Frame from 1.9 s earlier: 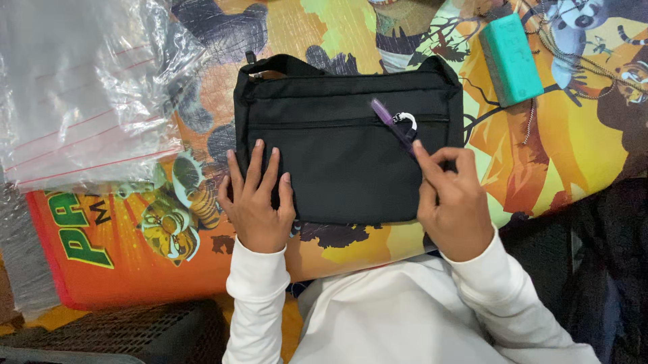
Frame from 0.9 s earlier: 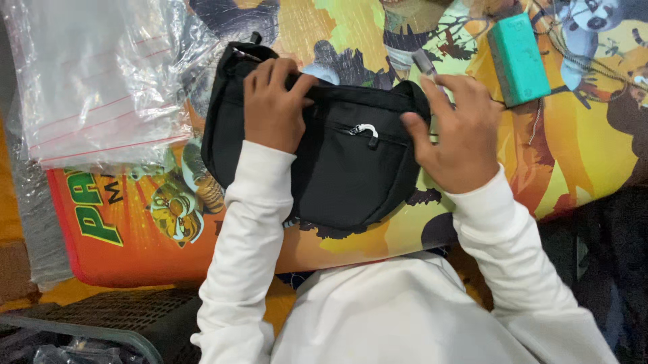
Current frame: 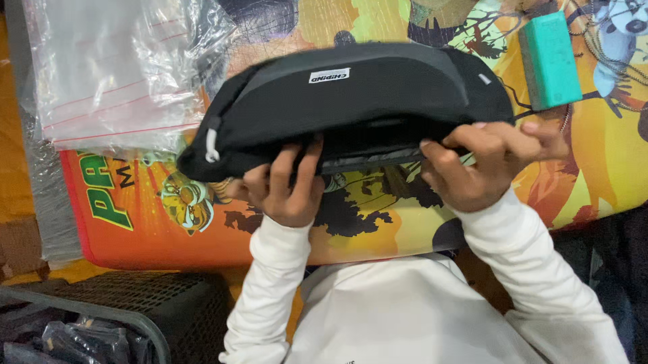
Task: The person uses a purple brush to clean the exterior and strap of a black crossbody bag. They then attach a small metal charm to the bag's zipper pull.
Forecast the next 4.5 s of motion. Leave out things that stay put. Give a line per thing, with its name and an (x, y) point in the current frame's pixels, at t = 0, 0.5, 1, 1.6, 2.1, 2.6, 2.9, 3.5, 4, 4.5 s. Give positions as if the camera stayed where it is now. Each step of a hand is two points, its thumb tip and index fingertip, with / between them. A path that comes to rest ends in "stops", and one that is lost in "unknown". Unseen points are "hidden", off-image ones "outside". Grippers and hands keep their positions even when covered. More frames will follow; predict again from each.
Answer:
black crossbody bag: (344, 106) (354, 93) (361, 85) (361, 89) (345, 86) (339, 67) (340, 54) (339, 59) (341, 61) (332, 68)
purple toothbrush: (463, 92) (474, 127) stops
left hand: (296, 168)/(318, 141) (327, 159)/(338, 153) (296, 162)/(252, 140) (302, 164)/(270, 132) (309, 126)/(314, 140) (319, 130)/(336, 98) (298, 133)/(301, 91) (289, 123)/(297, 83) (292, 129)/(305, 88) (305, 119)/(306, 94)
right hand: (437, 140)/(428, 148) (361, 143)/(359, 136) (373, 151)/(395, 150) (368, 164)/(366, 140) (367, 145)/(383, 153) (345, 136)/(361, 144) (342, 135)/(357, 141) (347, 131)/(361, 138) (420, 132)/(420, 80) (409, 109)/(432, 54)

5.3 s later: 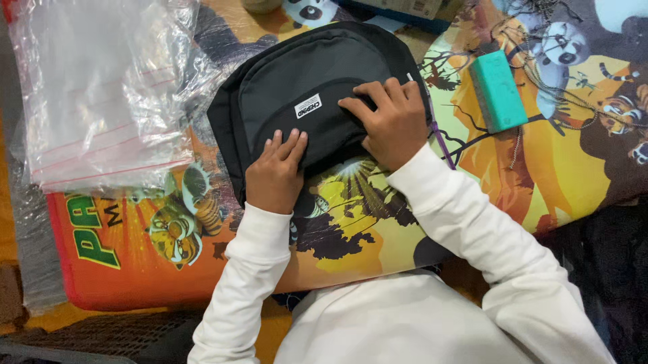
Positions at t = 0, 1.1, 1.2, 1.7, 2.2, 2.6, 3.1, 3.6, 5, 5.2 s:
black crossbody bag: (316, 106) (318, 103) (319, 102) (320, 104) (320, 87) (321, 78) (319, 80) (307, 80) (316, 85) (314, 88)
left hand: (293, 161)/(306, 135) (336, 153)/(330, 123) (344, 143)/(337, 96) (351, 140)/(351, 102) (362, 143)/(357, 57) (337, 129)/(330, 129) (311, 123)/(309, 122) (293, 97)/(296, 84) (268, 230)/(229, 226) (329, 227)/(309, 205)
right hand: (372, 122)/(347, 101) (354, 155)/(337, 111) (348, 163)/(339, 111) (349, 149)/(358, 118) (376, 109)/(391, 84) (338, 158)/(340, 143) (327, 146)/(321, 134) (333, 187)/(315, 169) (505, 156)/(469, 105) (431, 165)/(454, 135)

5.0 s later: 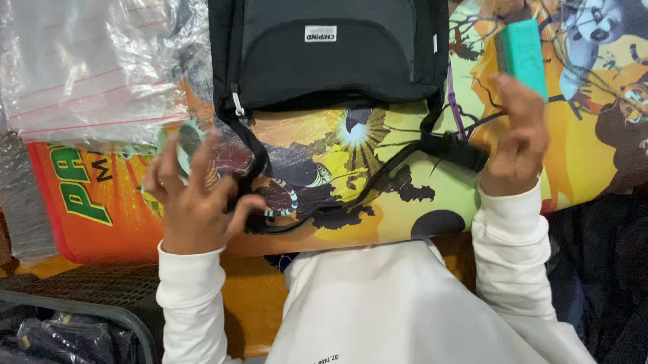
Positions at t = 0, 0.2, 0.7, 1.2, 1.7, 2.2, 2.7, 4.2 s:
black crossbody bag: (329, 40) (329, 44) (328, 46) (325, 48) (326, 40) (325, 49) (331, 59) (325, 34)
purple toothbrush: (456, 111) (456, 111) (480, 125) (466, 141) (426, 154) (434, 154) (433, 131) (390, 174)
left hand: (269, 197)/(227, 190) (333, 199)/(313, 175) (388, 174)/(384, 141) (366, 162)/(371, 141) (361, 155)/(360, 129) (352, 150)/(358, 134) (356, 181)/(361, 144) (336, 135)/(355, 124)
right hand: (528, 139)/(497, 79) (441, 140)/(470, 110) (497, 155)/(484, 145) (484, 159)/(482, 156) (444, 167)/(439, 166) (453, 171)/(448, 175) (389, 152)/(412, 110) (411, 181)/(399, 171)

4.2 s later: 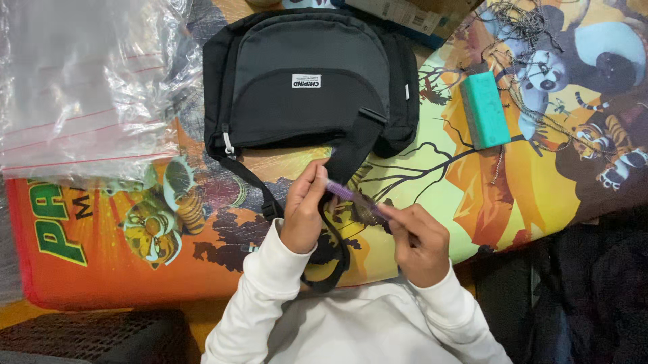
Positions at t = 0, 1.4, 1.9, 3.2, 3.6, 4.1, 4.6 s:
purple toothbrush: (373, 207) (426, 179) (394, 166) (407, 193) (407, 191) (415, 184) (406, 195)
left hand: (321, 172)/(339, 162) (382, 243)/(375, 220) (329, 199)/(339, 187) (350, 213)/(364, 187) (352, 218)/(361, 182) (349, 227)/(356, 178) (308, 187)/(356, 176)
right hand: (393, 214)/(381, 205) (390, 181)/(406, 160) (415, 187)/(403, 167) (420, 200)/(413, 195) (419, 201)/(413, 196) (430, 193)/(423, 186) (420, 201)/(413, 199)

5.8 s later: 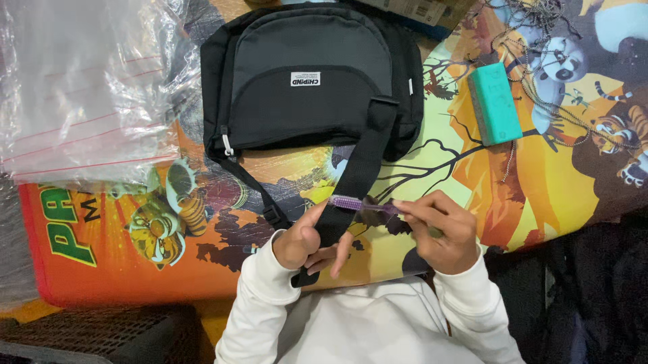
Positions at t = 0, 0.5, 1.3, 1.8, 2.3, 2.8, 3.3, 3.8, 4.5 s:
black crossbody bag: (311, 79) (307, 82) (301, 90) (303, 89) (303, 89) (304, 100) (314, 99) (314, 110) (310, 106)
purple toothbrush: (383, 208) (396, 236) (395, 218) (379, 221) (406, 198) (355, 207) (272, 144) (316, 209) (393, 154)
left hand: (302, 228)/(368, 206) (379, 287)/(399, 218) (330, 206)/(330, 212) (326, 197)/(324, 211) (325, 199)/(319, 214) (370, 270)/(344, 261) (373, 264)/(341, 271) (375, 268)/(343, 263) (371, 291)/(338, 269)
right hand: (403, 206)/(396, 202) (381, 252)/(385, 189) (415, 229)/(402, 210) (401, 230)/(396, 227) (428, 207)/(419, 201) (379, 203)/(375, 198) (287, 135)/(285, 134) (328, 195)/(325, 192) (416, 154)/(410, 151)

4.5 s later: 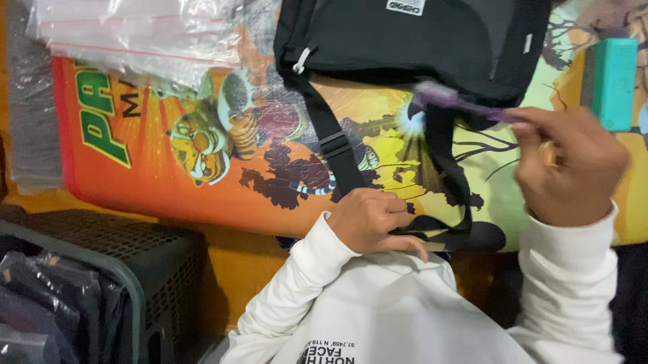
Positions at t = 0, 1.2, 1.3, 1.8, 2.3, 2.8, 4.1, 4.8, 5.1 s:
black crossbody bag: (410, 35) (414, 16) (415, 15) (437, 32) (432, 44) (437, 43) (453, 28) (438, 27) (430, 22)
purple toothbrush: (491, 113) (557, 140) stops
left hand: (425, 256)/(389, 227) (372, 77)/(377, 50) (370, 60)/(376, 53) (412, 57)/(410, 54) (415, 72)/(417, 65) (407, 64)/(407, 60) (427, 70)/(433, 64) (404, 120)/(417, 55) (344, 107)/(340, 87)
right hand: (518, 119)/(512, 114) (410, 157)/(460, 97) (411, 147)/(463, 87) (444, 99)/(446, 91) (425, 103)/(411, 71) (416, 200)/(425, 137) (383, 147)/(410, 101) (383, 115)/(394, 119) (372, 102)/(399, 116)

